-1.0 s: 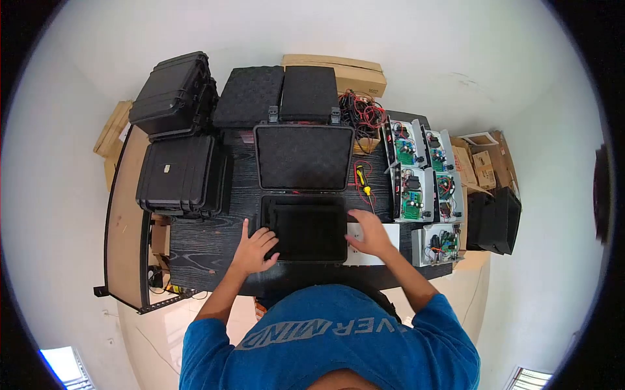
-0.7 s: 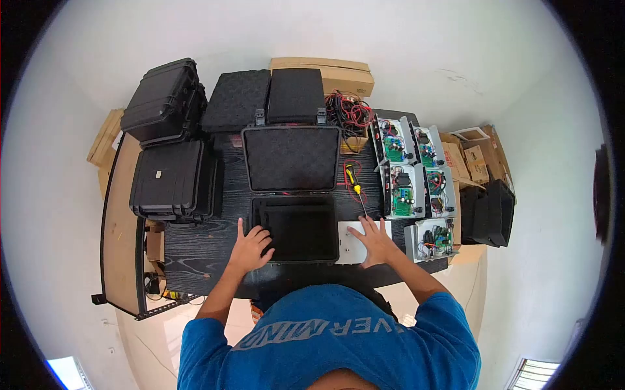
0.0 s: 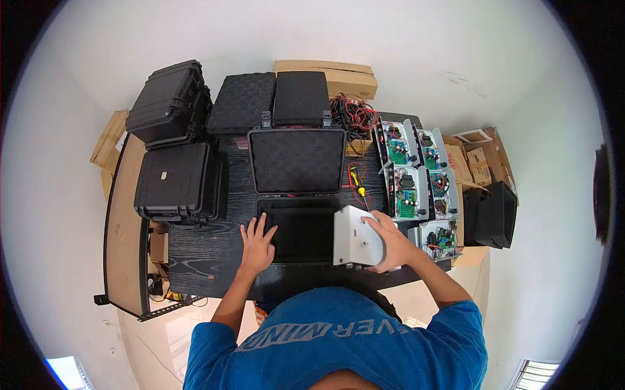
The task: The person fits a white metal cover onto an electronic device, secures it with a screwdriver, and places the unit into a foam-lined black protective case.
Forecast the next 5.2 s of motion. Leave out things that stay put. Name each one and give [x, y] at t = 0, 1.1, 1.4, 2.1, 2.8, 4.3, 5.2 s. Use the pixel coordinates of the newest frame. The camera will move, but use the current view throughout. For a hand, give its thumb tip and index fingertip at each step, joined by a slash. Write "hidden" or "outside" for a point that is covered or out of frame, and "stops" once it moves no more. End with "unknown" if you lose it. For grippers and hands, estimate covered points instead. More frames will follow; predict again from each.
white metal-cased electronic device: [359, 237] [303, 232] stops
left hand: [270, 243]/[275, 229] [267, 240]/[269, 224] [270, 241]/[271, 225] [294, 268]/[285, 225] [293, 268]/[284, 223] [271, 233]/[260, 220] [263, 248]/[262, 227]
right hand: [372, 270]/[364, 220] [306, 258]/[286, 219] [303, 259]/[284, 222] [323, 230]/[322, 216] [286, 225]/[278, 207] [284, 223]/[274, 209] [305, 221]/[305, 207]

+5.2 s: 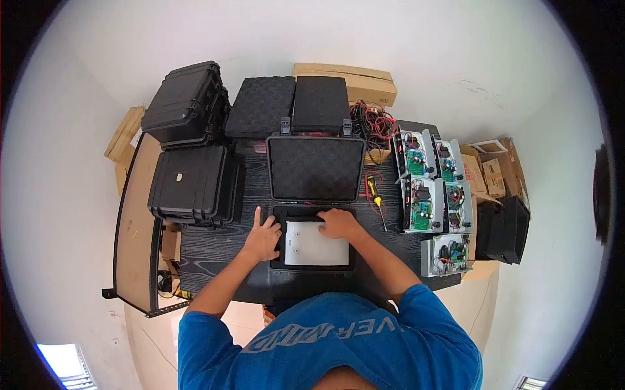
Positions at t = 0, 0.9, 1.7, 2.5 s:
left hand: [276, 254]/[276, 233] [280, 260]/[276, 251] [276, 237]/[273, 236] [293, 246]/[291, 231]
right hand: [320, 229]/[320, 215] [306, 243]/[302, 229] [325, 249]/[322, 240] [387, 136]/[394, 129]

